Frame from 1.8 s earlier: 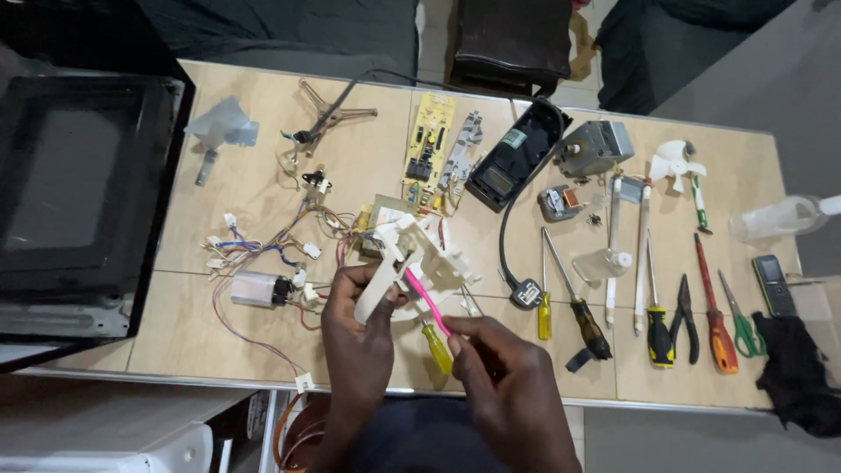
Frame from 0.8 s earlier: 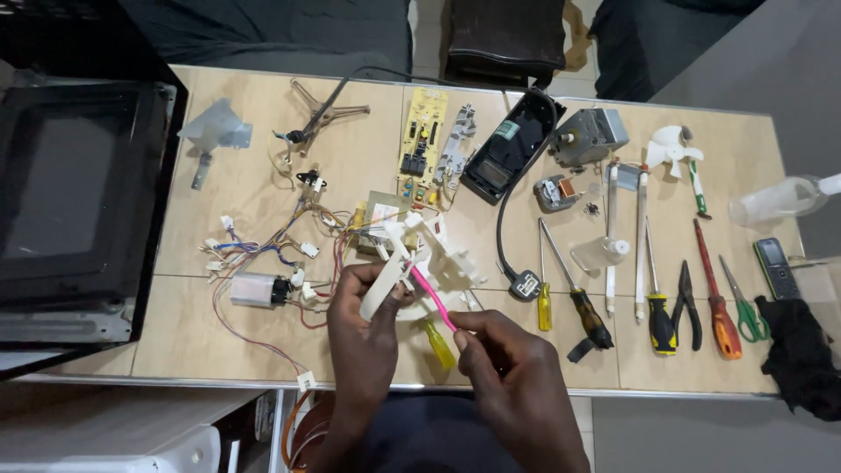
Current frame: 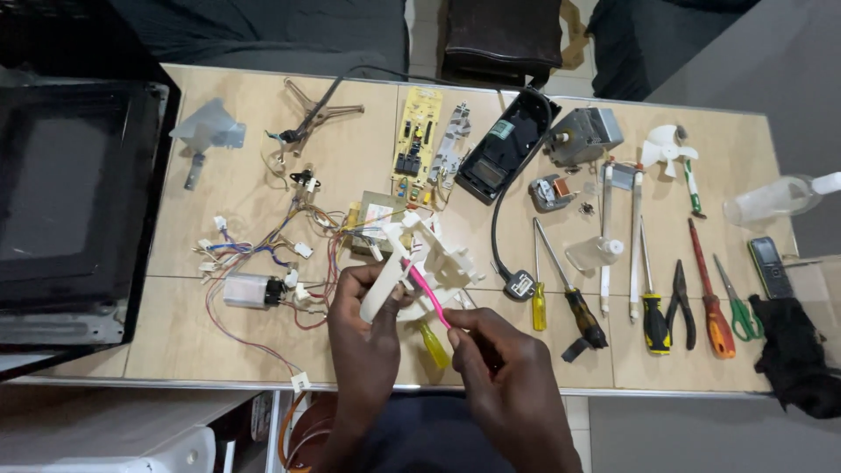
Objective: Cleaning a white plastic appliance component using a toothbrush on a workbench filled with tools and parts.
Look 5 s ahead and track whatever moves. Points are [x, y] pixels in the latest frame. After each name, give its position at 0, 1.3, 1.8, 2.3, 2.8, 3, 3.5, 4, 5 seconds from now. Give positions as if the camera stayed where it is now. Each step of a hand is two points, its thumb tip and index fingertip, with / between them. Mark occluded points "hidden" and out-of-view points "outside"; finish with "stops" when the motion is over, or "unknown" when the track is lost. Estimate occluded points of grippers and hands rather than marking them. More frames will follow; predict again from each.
white plastic appliance component: [420, 265] [437, 254] [442, 255] [433, 255] [434, 257] [434, 256] [425, 252] [439, 259] [435, 248]
pink toothbrush: [436, 304] [497, 300] [455, 303] [448, 304] [449, 303] [447, 303] [443, 304] [453, 293] [456, 296]
left hand: [396, 285]/[391, 277] [423, 273]/[416, 259] [420, 281]/[409, 263] [402, 293]/[399, 264] [413, 289]/[405, 266] [405, 302]/[402, 266] [390, 302]/[394, 262] [405, 301]/[408, 268] [405, 281]/[403, 259]
right hand: [452, 335]/[437, 319] [529, 350]/[515, 328] [477, 346]/[461, 323] [471, 338]/[456, 318] [462, 330]/[449, 312] [462, 330]/[450, 312] [466, 339]/[455, 321] [472, 326]/[460, 308] [475, 325]/[467, 312]

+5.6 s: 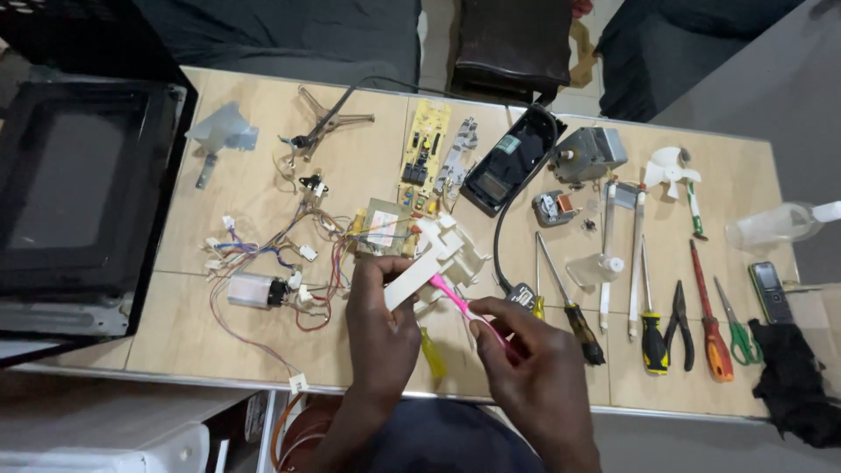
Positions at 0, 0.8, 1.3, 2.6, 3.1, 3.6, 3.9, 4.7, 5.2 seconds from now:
pink toothbrush: [463, 306] [468, 311] [466, 312] [503, 318] [477, 319] [473, 317] [470, 317] [465, 309] [463, 307]
left hand: [399, 307]/[406, 269] [400, 313]/[411, 268] [407, 308]/[418, 265] [434, 272]/[425, 255] [428, 288]/[424, 269] [424, 288]/[423, 268] [421, 284]/[419, 263] [413, 282]/[414, 258] [415, 279]/[415, 256]
right hand: [473, 326]/[467, 310] [475, 329]/[468, 310] [472, 326]/[464, 311] [533, 347]/[510, 335] [497, 336]/[476, 317] [492, 335]/[472, 314] [483, 338]/[470, 314] [476, 334]/[464, 306] [475, 330]/[465, 301]

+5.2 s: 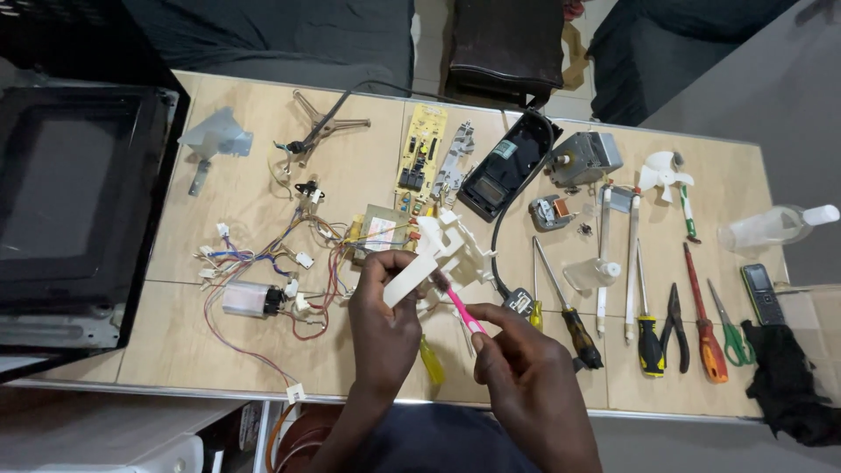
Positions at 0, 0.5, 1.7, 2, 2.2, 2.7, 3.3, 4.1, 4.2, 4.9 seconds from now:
pink toothbrush: [465, 315] [464, 310] [458, 314] [457, 314] [461, 309] [485, 313] [471, 304] [469, 309] [467, 309] [475, 316]
left hand: [416, 288]/[415, 265] [413, 284]/[417, 263] [407, 292]/[410, 266] [405, 296]/[409, 266] [415, 296]/[418, 270] [421, 282]/[410, 255] [423, 290]/[421, 268] [416, 293]/[417, 270] [413, 298]/[416, 270] [412, 307]/[419, 270]
right hand: [478, 339]/[466, 309] [472, 332]/[461, 306] [467, 338]/[459, 310] [466, 337]/[457, 309] [466, 334]/[461, 304] [499, 346]/[491, 316] [483, 335]/[471, 304] [476, 340]/[466, 308] [478, 341]/[468, 311] [485, 327]/[476, 312]

